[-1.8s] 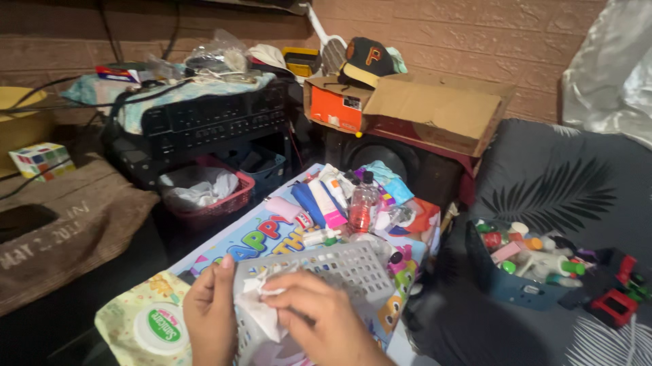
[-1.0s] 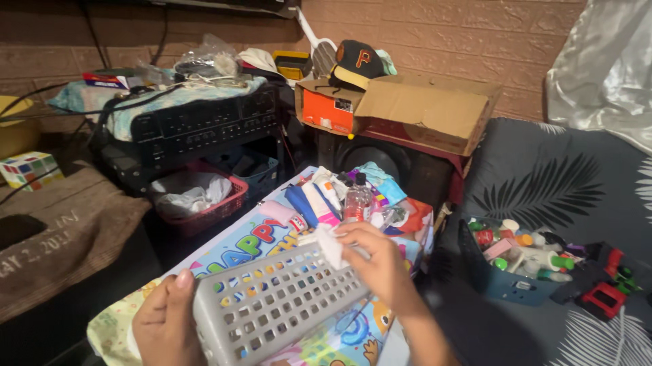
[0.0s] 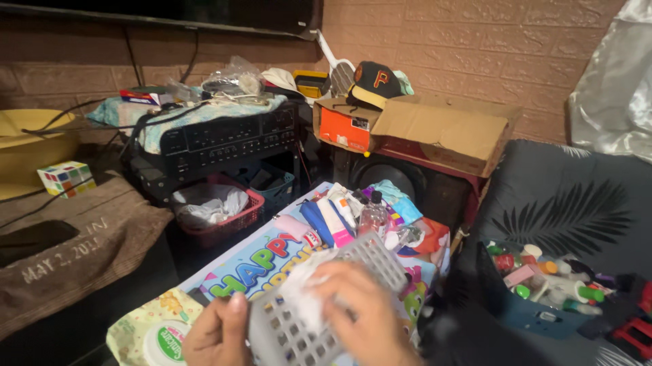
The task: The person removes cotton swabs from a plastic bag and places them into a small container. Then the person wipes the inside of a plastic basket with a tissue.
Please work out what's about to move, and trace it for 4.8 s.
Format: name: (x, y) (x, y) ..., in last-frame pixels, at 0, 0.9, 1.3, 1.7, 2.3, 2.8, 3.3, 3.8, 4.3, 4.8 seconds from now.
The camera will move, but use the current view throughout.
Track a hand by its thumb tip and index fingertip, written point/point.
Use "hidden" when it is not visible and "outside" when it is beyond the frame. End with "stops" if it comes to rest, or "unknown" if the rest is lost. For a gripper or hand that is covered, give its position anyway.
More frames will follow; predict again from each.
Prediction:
gray perforated plastic basket: (328, 301) (308, 276) (273, 285) (300, 268) (280, 285) (287, 279) (289, 251) (311, 240) (296, 228) (264, 226)
white tissue: (306, 290) (358, 218) (334, 228) (375, 210) (315, 237) (336, 226) (318, 243) (300, 260) (281, 275) (264, 295)
left hand: (238, 300)/(247, 316) (226, 239)/(221, 232) (332, 272)/(310, 246) (306, 271)/(282, 258) (317, 272)/(291, 265) (319, 273)/(294, 268) (257, 261)/(247, 261) (231, 254)/(247, 233) (205, 253)/(232, 229) (168, 265)/(194, 240)
right hand: (329, 307)/(325, 296) (365, 225)/(367, 218) (348, 238)/(349, 222) (376, 228)/(378, 203) (328, 256)/(326, 245) (349, 243)/(347, 233) (340, 256)/(337, 248) (316, 280)/(310, 268) (302, 290)/(297, 279) (306, 296)/(301, 287)

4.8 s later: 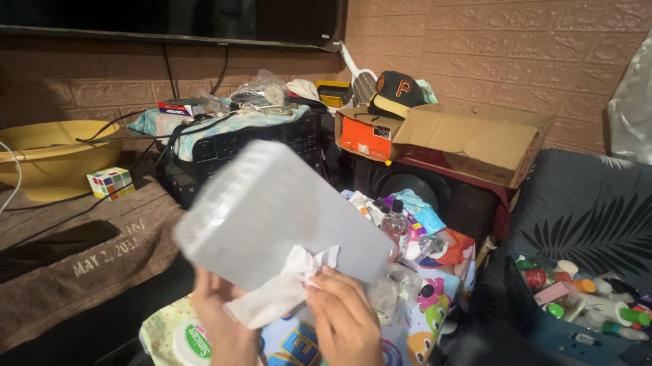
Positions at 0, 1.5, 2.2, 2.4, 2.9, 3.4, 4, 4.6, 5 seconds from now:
gray perforated plastic basket: (283, 226) (321, 256) (341, 283) (332, 288) (323, 295) (318, 288) (345, 290) (352, 293) (367, 303)
white tissue: (282, 289) (444, 238) (447, 233) (445, 227) (355, 272) (336, 257) (364, 250) stops
left hand: (197, 258)/(220, 236) (389, 336)/(367, 321) (280, 270)/(274, 251) (267, 272)/(260, 244) (253, 285)/(243, 257) (259, 289)/(238, 252) (305, 305)/(272, 259) (308, 309)/(276, 264) (310, 307)/(289, 264)
right hand: (322, 292)/(318, 283) (406, 238)/(405, 241) (412, 236)/(411, 230) (436, 234)/(447, 220) (364, 269)/(371, 246) (342, 262)/(345, 250) (360, 259)/(359, 249) (358, 261)/(356, 260) (303, 305)/(300, 296)

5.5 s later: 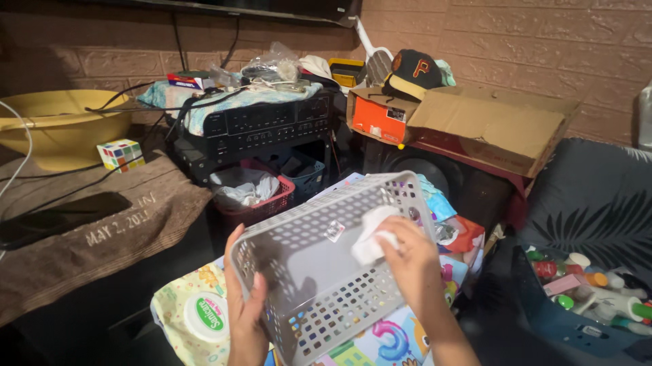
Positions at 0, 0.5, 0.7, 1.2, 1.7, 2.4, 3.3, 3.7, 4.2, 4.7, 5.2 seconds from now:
gray perforated plastic basket: (334, 266) (336, 260) (340, 268) (343, 264) (339, 259) (314, 259) (326, 266) (354, 272) (361, 271) (355, 281) (383, 289)
white tissue: (373, 234) (314, 287) (352, 272) (330, 281) (326, 282) (291, 357) (351, 252) (302, 298) (345, 258) (386, 221) hidden
left hand: (261, 274)/(241, 231) (284, 293)/(249, 242) (289, 297)/(252, 241) (308, 318)/(268, 255) (282, 315)/(244, 250) (262, 294)/(222, 244) (254, 291)/(226, 243) (283, 310)/(255, 252) (308, 320)/(270, 256) (285, 287)/(258, 245) (329, 298)/(297, 252)
right hand: (381, 244)/(377, 236) (330, 297)/(317, 289) (365, 270)/(359, 269) (331, 289)/(332, 285) (331, 292)/(330, 292) (290, 346)/(292, 340) (366, 259)/(360, 253) (303, 316)/(302, 307) (301, 299)/(291, 298) (396, 230)/(395, 222) (330, 275)/(326, 270)

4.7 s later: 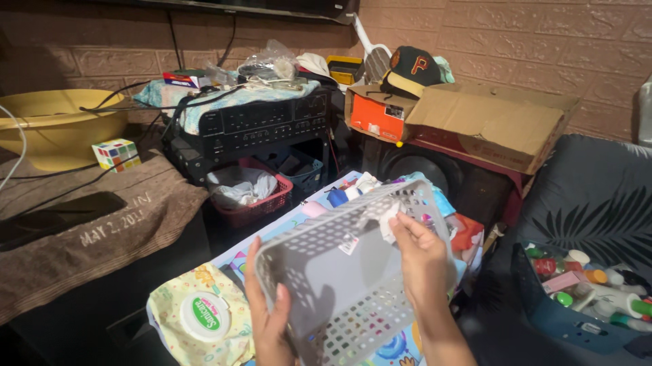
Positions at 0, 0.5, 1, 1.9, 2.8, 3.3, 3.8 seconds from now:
gray perforated plastic basket: (354, 277) (383, 284) (387, 285) (365, 282) (364, 282) (347, 278) (383, 288)
white tissue: (385, 217) hidden hidden (337, 248) (332, 227) (391, 224) hidden
left hand: (284, 282)/(257, 240) (328, 293)/(296, 247) (318, 293)/(296, 248) (311, 291)/(278, 241) (304, 289)/(278, 242) (290, 280)/(261, 239) (334, 302)/(301, 249)
right hand: (396, 225)/(395, 217) (329, 270)/(325, 266) (318, 286)/(315, 283) (348, 250)/(340, 236) (358, 252)/(352, 248) (392, 234)/(394, 226) (358, 267)/(354, 259)

